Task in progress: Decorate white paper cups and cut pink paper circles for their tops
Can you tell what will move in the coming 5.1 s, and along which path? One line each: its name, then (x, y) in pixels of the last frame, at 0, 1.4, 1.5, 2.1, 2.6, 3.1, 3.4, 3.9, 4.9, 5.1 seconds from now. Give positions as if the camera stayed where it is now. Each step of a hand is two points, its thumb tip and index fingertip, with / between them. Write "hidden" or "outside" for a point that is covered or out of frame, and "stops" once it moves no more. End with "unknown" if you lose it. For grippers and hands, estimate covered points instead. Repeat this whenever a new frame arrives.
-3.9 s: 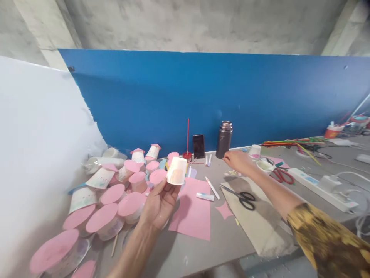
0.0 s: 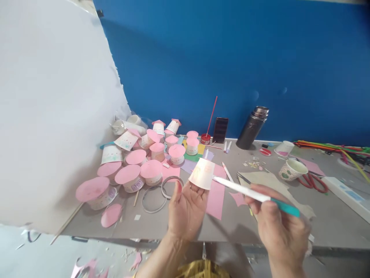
white paper cup: (202, 174) (204, 176) (205, 176) (206, 178) (206, 179) (211, 185) (224, 199) (224, 190) (211, 181) (211, 181)
white marker with teal end: (256, 196) (240, 206) (243, 204) (247, 207) (253, 210) (255, 182) (242, 178) (244, 173) (247, 216) (249, 217)
left hand: (179, 177)/(196, 166) (178, 179)/(198, 170) (179, 179)/(199, 171) (181, 181)/(201, 175) (180, 182)/(203, 177) (185, 184)/(210, 184) (198, 187)/(224, 191) (198, 197)/(222, 189) (190, 194)/(208, 177) (190, 194)/(208, 178)
right hand: (261, 200)/(252, 189) (235, 206)/(235, 203) (237, 205)/(236, 202) (243, 207)/(242, 204) (248, 207)/(246, 207) (255, 190)/(251, 180) (238, 185)/(236, 174) (239, 178)/(238, 168) (244, 221)/(237, 213) (245, 222)/(239, 213)

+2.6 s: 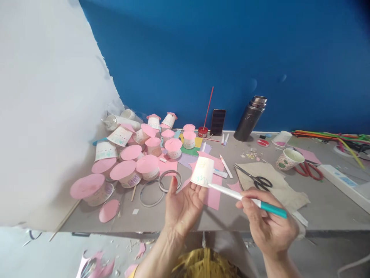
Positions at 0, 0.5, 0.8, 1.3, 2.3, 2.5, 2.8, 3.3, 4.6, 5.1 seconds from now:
white paper cup: (203, 171) (207, 178) (220, 190) (219, 181) (206, 174) (206, 174) (206, 174) (207, 175) (210, 177) (210, 177)
white marker with teal end: (247, 200) (249, 173) (235, 169) (237, 163) (241, 206) (243, 207) (241, 207) (240, 207) (247, 203) (246, 208)
left hand: (177, 176)/(200, 170) (182, 178)/(207, 176) (194, 180)/(220, 182) (193, 190)/(217, 180) (185, 188)/(204, 170) (185, 188)/(204, 170) (188, 190)/(205, 172) (193, 194)/(206, 174) (181, 179)/(202, 172) (183, 180)/(204, 176)
right hand: (244, 197)/(241, 197) (250, 180)/(246, 171) (233, 176)/(232, 165) (234, 170)/(234, 160) (239, 211)/(233, 203) (240, 211)/(234, 203) (239, 211)/(233, 203) (237, 209)/(231, 202) (243, 206)/(239, 200) (244, 208)/(240, 202)

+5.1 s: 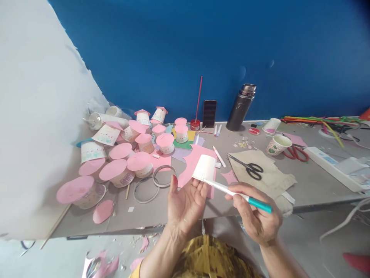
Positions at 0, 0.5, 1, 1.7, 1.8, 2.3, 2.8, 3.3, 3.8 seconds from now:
white paper cup: (204, 169) (202, 169) (201, 170) (216, 178) (211, 174) (202, 167) stops
white marker with teal end: (238, 195) (243, 191) (256, 179) (234, 162) (239, 157) (239, 194) (238, 188) (237, 190) (241, 189)
left hand: (177, 174)/(198, 169) (175, 174)/(200, 170) (177, 175)/(200, 171) (186, 177)/(209, 171) (183, 176)/(205, 170) (177, 173)/(197, 165) (176, 173)/(196, 164) (177, 173)/(197, 166) (177, 173)/(199, 166)
right hand: (236, 195)/(231, 190) (240, 193)/(236, 187) (252, 181)/(246, 173) (227, 163)/(228, 157) (234, 163)/(235, 155) (233, 195)/(229, 190) (232, 189)/(228, 187) (233, 188)/(229, 187) (236, 186)/(232, 186)

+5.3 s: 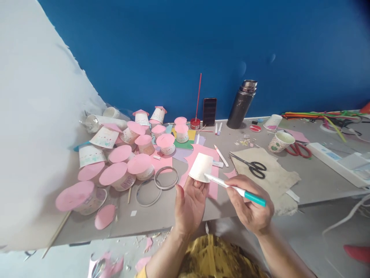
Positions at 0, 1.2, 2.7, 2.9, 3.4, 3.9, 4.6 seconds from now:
white paper cup: (201, 168) (203, 169) (203, 169) (204, 169) (201, 169) (204, 172) (209, 173)
white marker with teal end: (235, 189) (232, 194) (243, 193) (247, 191) (251, 180) (253, 197) (240, 196)
left hand: (176, 180)/(199, 167) (182, 184)/(199, 166) (173, 175)/(198, 166) (173, 175)/(198, 166) (177, 186)/(198, 166) (229, 211)/(217, 176) (237, 214)/(220, 180)
right hand: (230, 189)/(226, 187) (229, 193)/(224, 191) (238, 191)/(234, 191) (241, 189)/(237, 187) (254, 178)/(247, 179) (247, 195)/(242, 193) (232, 193)/(229, 193)

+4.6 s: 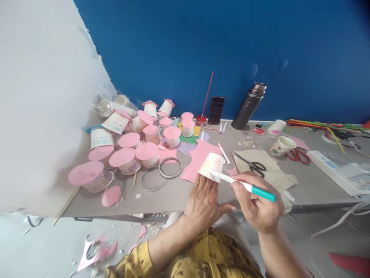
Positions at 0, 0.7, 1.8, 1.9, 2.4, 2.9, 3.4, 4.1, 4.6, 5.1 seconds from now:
white paper cup: (212, 167) (213, 167) (210, 165) (209, 164) (204, 165) (202, 167) (201, 166) (196, 165) stops
white marker with teal end: (243, 185) (235, 185) (263, 177) (274, 171) (335, 149) (291, 138) (294, 139) (298, 143) stops
left hand: (235, 206)/(221, 174) (237, 208)/(225, 173) (235, 206)/(220, 168) (234, 205)/(219, 167) (183, 180)/(199, 164) (180, 177)/(193, 166) (176, 174)/(193, 162) (173, 171)/(191, 159) (168, 169)/(187, 160) (169, 170)/(189, 162)
right hand: (235, 183)/(232, 182) (232, 180)/(227, 181) (262, 173)/(258, 172) (274, 172)/(269, 170) (340, 141)/(325, 147) (287, 137)/(291, 142) (291, 138)/(300, 140) (224, 154)/(222, 152) (221, 151)/(221, 154) (217, 108)/(217, 111)

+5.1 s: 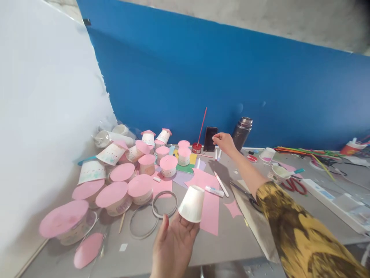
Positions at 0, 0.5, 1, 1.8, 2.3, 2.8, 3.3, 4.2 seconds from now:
long red paintbrush: (202, 127) (201, 127) (207, 127) (282, 207) (278, 224) (270, 232) (266, 236) (270, 238)
left hand: (165, 210)/(187, 199) (167, 214)/(186, 200) (171, 211)/(188, 195) (173, 216)/(187, 194) (165, 213)/(189, 195) unknown
right hand: (213, 138)/(212, 140) (197, 129)/(200, 128) (203, 132)/(203, 134) (273, 203)/(265, 202) (261, 218)/(255, 214) (249, 224)/(243, 220) (249, 228)/(242, 223) (245, 227)/(239, 223)

